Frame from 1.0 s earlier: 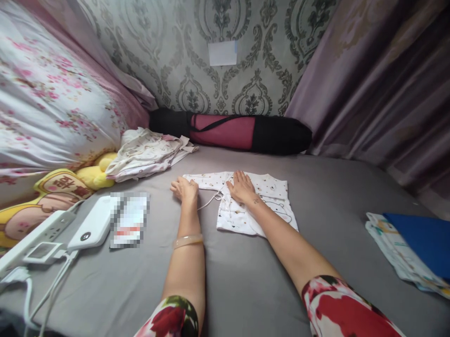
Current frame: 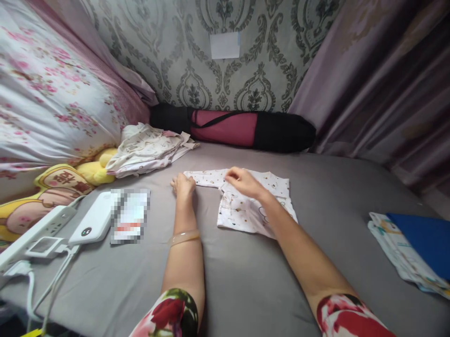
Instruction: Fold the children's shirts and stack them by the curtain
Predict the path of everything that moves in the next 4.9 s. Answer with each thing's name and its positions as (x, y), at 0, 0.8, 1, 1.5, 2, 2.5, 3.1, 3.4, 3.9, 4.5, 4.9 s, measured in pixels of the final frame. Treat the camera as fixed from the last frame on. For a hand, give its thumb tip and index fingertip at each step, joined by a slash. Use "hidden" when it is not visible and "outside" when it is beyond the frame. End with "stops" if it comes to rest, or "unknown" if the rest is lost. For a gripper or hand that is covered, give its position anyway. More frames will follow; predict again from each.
left hand: (191, 178)/(188, 178) (190, 170)/(189, 170) (189, 167)/(189, 164) (202, 159)/(202, 157) (243, 155)/(248, 159) (228, 174)/(228, 166) (230, 185)/(234, 170) (233, 180)/(237, 170) (236, 184)/(239, 176) (238, 187)/(242, 180) (240, 188)/(242, 183)
right hand: (226, 179)/(223, 181) (220, 179)/(226, 170) (220, 179)/(225, 171) (224, 177)/(223, 171) (264, 163)/(244, 171) (255, 175)/(252, 175) (267, 182)/(266, 183) (250, 176)/(248, 169) (241, 185)/(239, 175) (249, 186)/(257, 177) (257, 181)/(264, 175)

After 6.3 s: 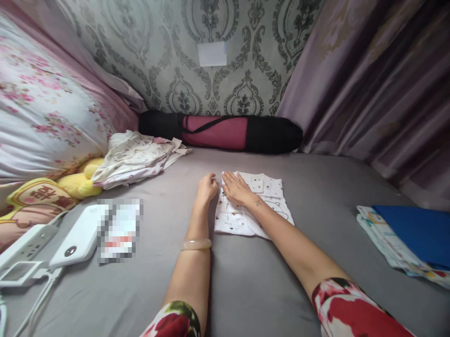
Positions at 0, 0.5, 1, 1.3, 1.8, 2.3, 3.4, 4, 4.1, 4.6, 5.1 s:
left hand: (214, 179)/(216, 175) (214, 180)/(216, 176) (221, 180)/(222, 175) (242, 188)/(243, 181) (248, 196)/(244, 184) (244, 195)/(243, 187) (248, 226)/(249, 226) (233, 239)/(238, 230) (228, 236)/(231, 229) (218, 234)/(230, 236) (219, 225)/(227, 221)
right hand: (223, 185)/(222, 175) (221, 182)/(221, 174) (234, 186)/(236, 176) (259, 213)/(260, 197) (271, 222)/(268, 206) (249, 231)/(245, 211) (258, 224)/(256, 232) (279, 245)/(269, 225) (287, 247)/(277, 233) (296, 241)/(280, 235) (292, 237)/(277, 229)

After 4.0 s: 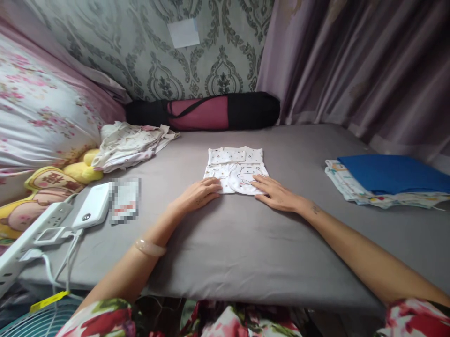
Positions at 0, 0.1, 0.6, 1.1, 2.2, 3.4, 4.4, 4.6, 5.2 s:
left hand: (218, 195)/(223, 190) (214, 193)/(217, 190) (206, 192)/(216, 194) (206, 187)/(213, 184) (205, 187)/(215, 184) (210, 162)/(214, 160) (211, 159)/(209, 161) (210, 158)/(207, 160) (233, 170)/(233, 163)
right hand: (256, 195)/(249, 184) (262, 196)/(255, 188) (271, 191)/(258, 189) (267, 189)/(255, 185) (272, 187)/(256, 185) (264, 158)/(257, 154) (262, 159)/(264, 160) (262, 158)/(264, 160) (236, 172)/(232, 162)

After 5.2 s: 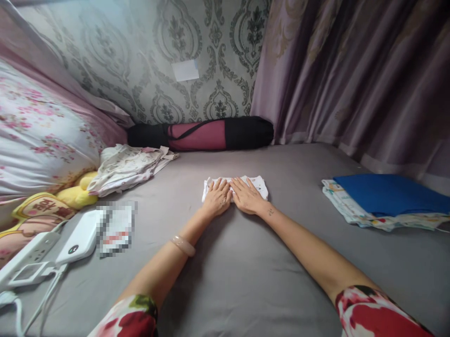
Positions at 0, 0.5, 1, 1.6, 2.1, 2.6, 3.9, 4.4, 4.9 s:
left hand: (231, 192)/(231, 184) (233, 194)/(229, 184) (232, 189)/(231, 181) (230, 191)/(229, 182) (225, 190)/(224, 182) (217, 190)/(214, 182) (213, 189)/(214, 182) (212, 189)/(214, 182) (209, 185)/(212, 180)
right hand: (233, 194)/(230, 183) (235, 196)/(230, 184) (238, 190)/(233, 181) (239, 190)/(236, 182) (241, 189)/(239, 181) (248, 189)/(250, 179) (231, 191)/(233, 182) (221, 189)/(223, 180) (219, 191)/(221, 181)

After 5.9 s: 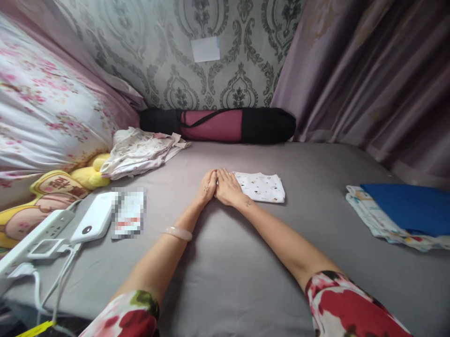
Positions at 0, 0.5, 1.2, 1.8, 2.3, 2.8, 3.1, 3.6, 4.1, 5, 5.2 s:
left hand: (214, 173)/(219, 170) (215, 173)/(217, 169) (230, 187)/(231, 180) (230, 188)/(229, 179) (229, 184)/(229, 175) (226, 179)/(228, 174) (227, 178)/(229, 175) (231, 170)/(231, 167) (218, 173)/(225, 174) (240, 183)/(242, 175) (245, 185)/(245, 175)
right hand: (215, 184)/(218, 172) (216, 183)/(217, 173) (239, 189)/(240, 178) (256, 181)/(261, 173) (270, 180)/(269, 179) (274, 179)/(271, 173) (276, 180)/(271, 173) (286, 179)/(282, 180) (280, 181)/(271, 179) (255, 180)/(251, 170) (250, 186)/(247, 173)

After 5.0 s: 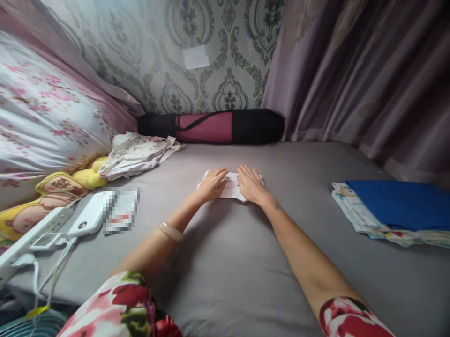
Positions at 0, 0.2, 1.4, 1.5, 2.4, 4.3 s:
left hand: (226, 181)/(229, 173) (231, 183)/(233, 174) (230, 184)/(227, 174) (229, 183)/(226, 174) (203, 181)/(204, 181) (194, 173)/(199, 180)
right hand: (240, 178)/(238, 169) (235, 184)/(235, 172) (241, 184)/(243, 175) (242, 183)/(244, 175) (243, 184)/(248, 176) (199, 179)/(205, 170)

